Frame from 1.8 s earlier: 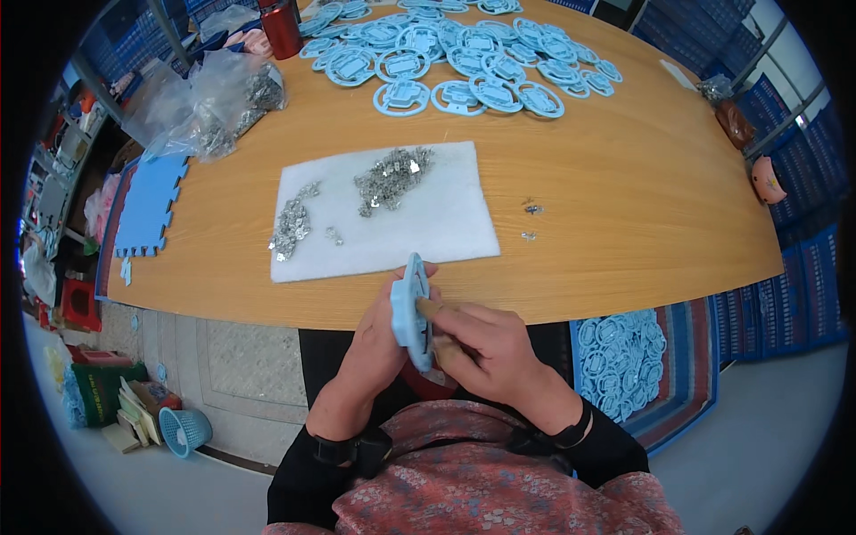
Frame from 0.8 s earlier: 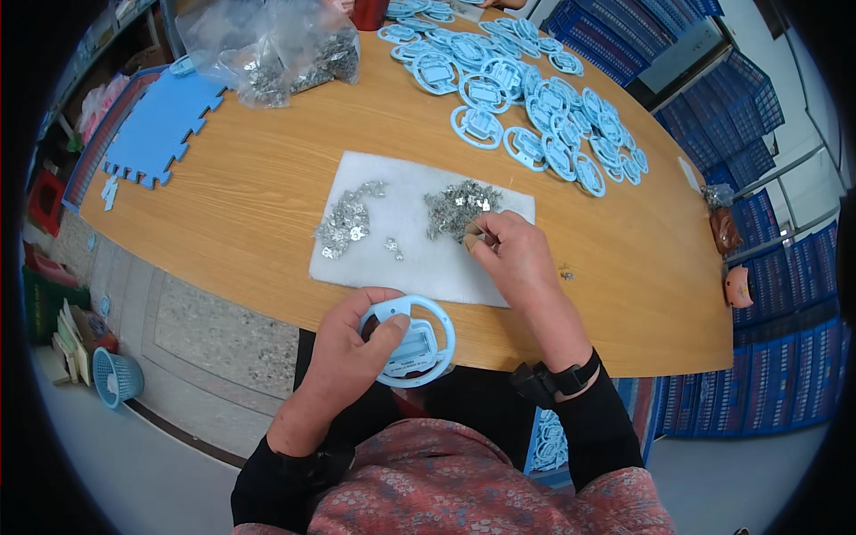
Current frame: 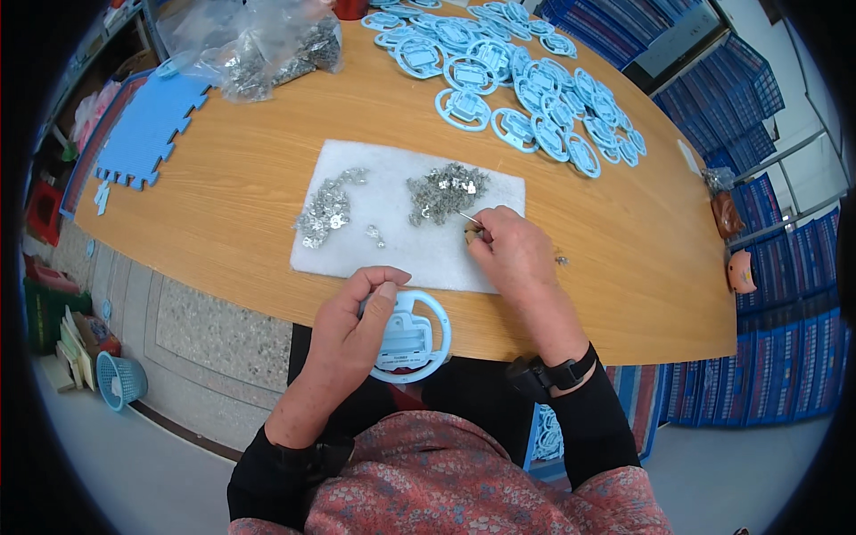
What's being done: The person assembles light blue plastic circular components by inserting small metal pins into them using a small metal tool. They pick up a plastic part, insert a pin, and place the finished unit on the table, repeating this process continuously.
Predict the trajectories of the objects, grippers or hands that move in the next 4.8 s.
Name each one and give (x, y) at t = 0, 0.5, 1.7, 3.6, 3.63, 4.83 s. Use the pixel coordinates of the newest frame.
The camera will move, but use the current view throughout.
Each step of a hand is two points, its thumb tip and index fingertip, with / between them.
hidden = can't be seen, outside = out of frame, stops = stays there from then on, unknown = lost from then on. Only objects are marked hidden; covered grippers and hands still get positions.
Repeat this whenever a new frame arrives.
light blue plastic ring component: (404, 336) (441, 337) (446, 298) (391, 361) (392, 359) (405, 324)
thin metal hand tool: (475, 222) (486, 276) (483, 293) (448, 270) (440, 258) (421, 293)
small metal pin: (468, 233) (459, 279) (462, 282) hidden hidden hidden
left hand: (390, 289)/(402, 286) (446, 283)/(443, 285) (444, 288)/(430, 268) (384, 331)/(403, 309) (380, 333)/(397, 306) (386, 284)/(401, 274)
right hand: (476, 238)/(478, 230) (483, 290)/(479, 276) (484, 304)/(484, 281) (429, 305)/(429, 287) (421, 290)/(421, 272) (427, 309)/(430, 295)

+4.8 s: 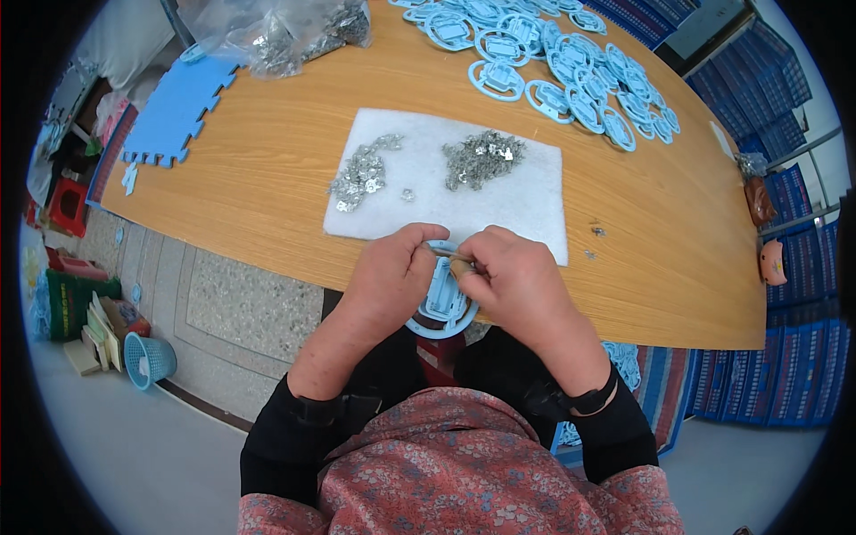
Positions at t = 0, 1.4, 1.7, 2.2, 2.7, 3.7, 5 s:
light blue plastic ring component: (440, 290) (444, 291) (445, 291) (448, 291) (444, 292) (514, 338) (593, 381)
thin metal hand tool: (457, 257) hidden hidden hidden (493, 276) (548, 294) hidden
left hand: (422, 248)/(437, 239) (426, 244)/(443, 237) (426, 245)/(440, 237) (428, 244)/(441, 237) (429, 247)/(441, 239) (489, 312)/(508, 275) (577, 349)/(574, 332)
right hand: (464, 273)/(467, 259) (490, 296)/(473, 271) (492, 298)/(472, 269) (502, 297)/(475, 267) (497, 300)/(478, 273) (547, 309)/(527, 311) (616, 368)/(607, 363)

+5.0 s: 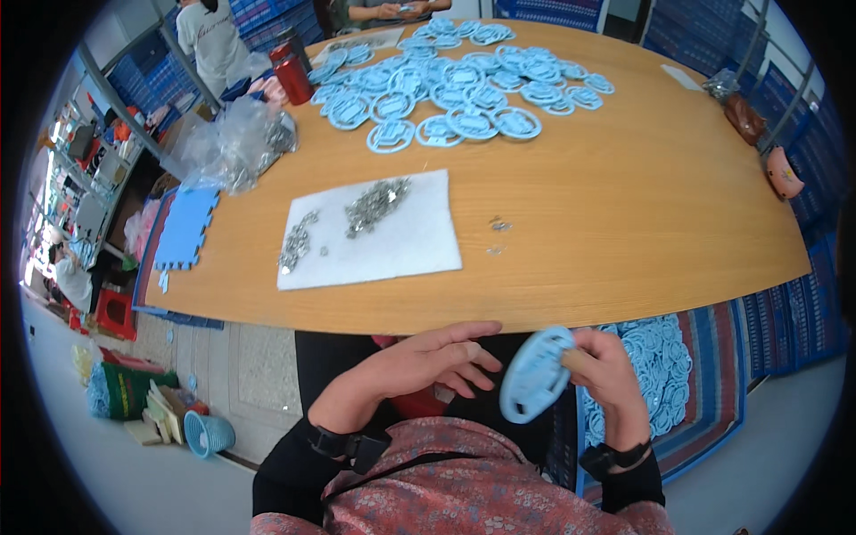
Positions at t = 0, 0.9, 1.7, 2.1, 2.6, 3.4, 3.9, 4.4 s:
light blue plastic ring component: (472, 122) (487, 126) (501, 212) (510, 305) (420, 368) (417, 301) (375, 297) (369, 304)
thin metal hand tool: hidden hidden hidden (642, 323) (541, 320) (519, 250) (449, 218) (395, 228)
left hand: (474, 341)/(492, 327) (475, 140)/(490, 120) (478, 145)/(489, 130) (497, 291)/(520, 284) (409, 355)/(445, 338) (417, 272)/(435, 263) (374, 275)/(388, 273) (369, 283)/(385, 281)
right hand: (559, 356)/(554, 353) (647, 373)/(642, 381) (636, 341)/(629, 336) (619, 322)/(609, 314) (518, 324)/(506, 318) (495, 265)/(491, 259) (435, 227)/(435, 220) (392, 233)/(390, 225)

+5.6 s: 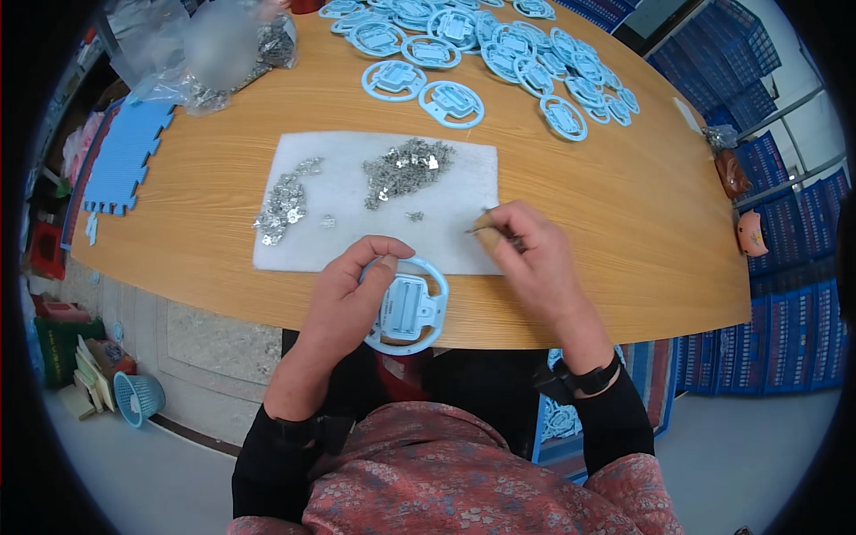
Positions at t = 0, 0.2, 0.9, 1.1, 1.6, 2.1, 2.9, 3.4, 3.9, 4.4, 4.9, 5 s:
light blue plastic ring component: (404, 305) (408, 305) (406, 302) (409, 307) (403, 305) (401, 302) (406, 303) (407, 303) (406, 302) (430, 328) (385, 310) (386, 311)
thin metal hand tool: (495, 230) (452, 256) (442, 237) (443, 232) (444, 272) (439, 280) (450, 274) (451, 277) (462, 277) (473, 276) (481, 310) (483, 317)
small metal pin: (481, 214) (418, 249) (414, 257) (426, 263) hidden hidden hidden hidden hidden hidden hidden hidden
left hand: (392, 262)/(406, 256) (400, 251)/(416, 259) (406, 258)/(410, 259) (415, 264)/(417, 267) (391, 256)/(408, 250) (398, 260)/(406, 250) (399, 264)/(410, 252) (392, 263)/(409, 252) (389, 261)/(406, 251) (411, 311)/(428, 274) (394, 268)/(428, 269) (393, 273)/(428, 272)
right hand: (486, 239)/(488, 227) (438, 259)/(439, 243) (436, 260)/(431, 251) (442, 267)/(439, 261) (436, 291)/(435, 269) (439, 291)/(435, 274) (456, 290)/(445, 259) (460, 306)/(436, 282) (471, 303)/(449, 280) (459, 297)/(448, 298) (448, 327)/(430, 298) (431, 335)/(411, 306)

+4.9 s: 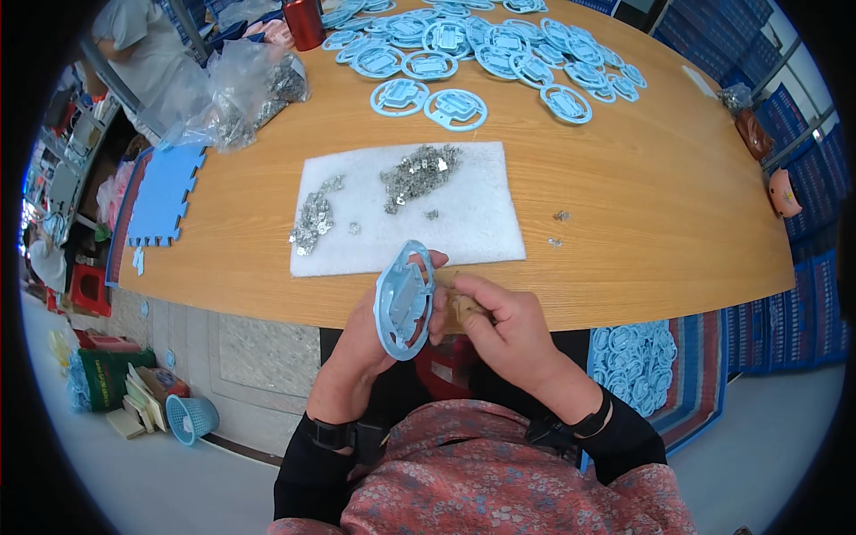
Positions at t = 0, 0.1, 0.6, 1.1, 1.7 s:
light blue plastic ring component: (405, 301) (405, 301) (442, 291) (416, 290) (428, 307)
thin metal hand tool: (493, 292) (495, 298) (505, 332) (461, 211) (447, 223)
left hand: (407, 261)/(443, 261) (406, 264)/(443, 264) (414, 280)/(420, 258) (410, 268)/(408, 251) (422, 247)/(428, 241)
right hand: (463, 311)/(443, 285) (450, 320)/(428, 294) (458, 335)/(462, 302) (455, 222)/(453, 211) (458, 228)/(452, 215)

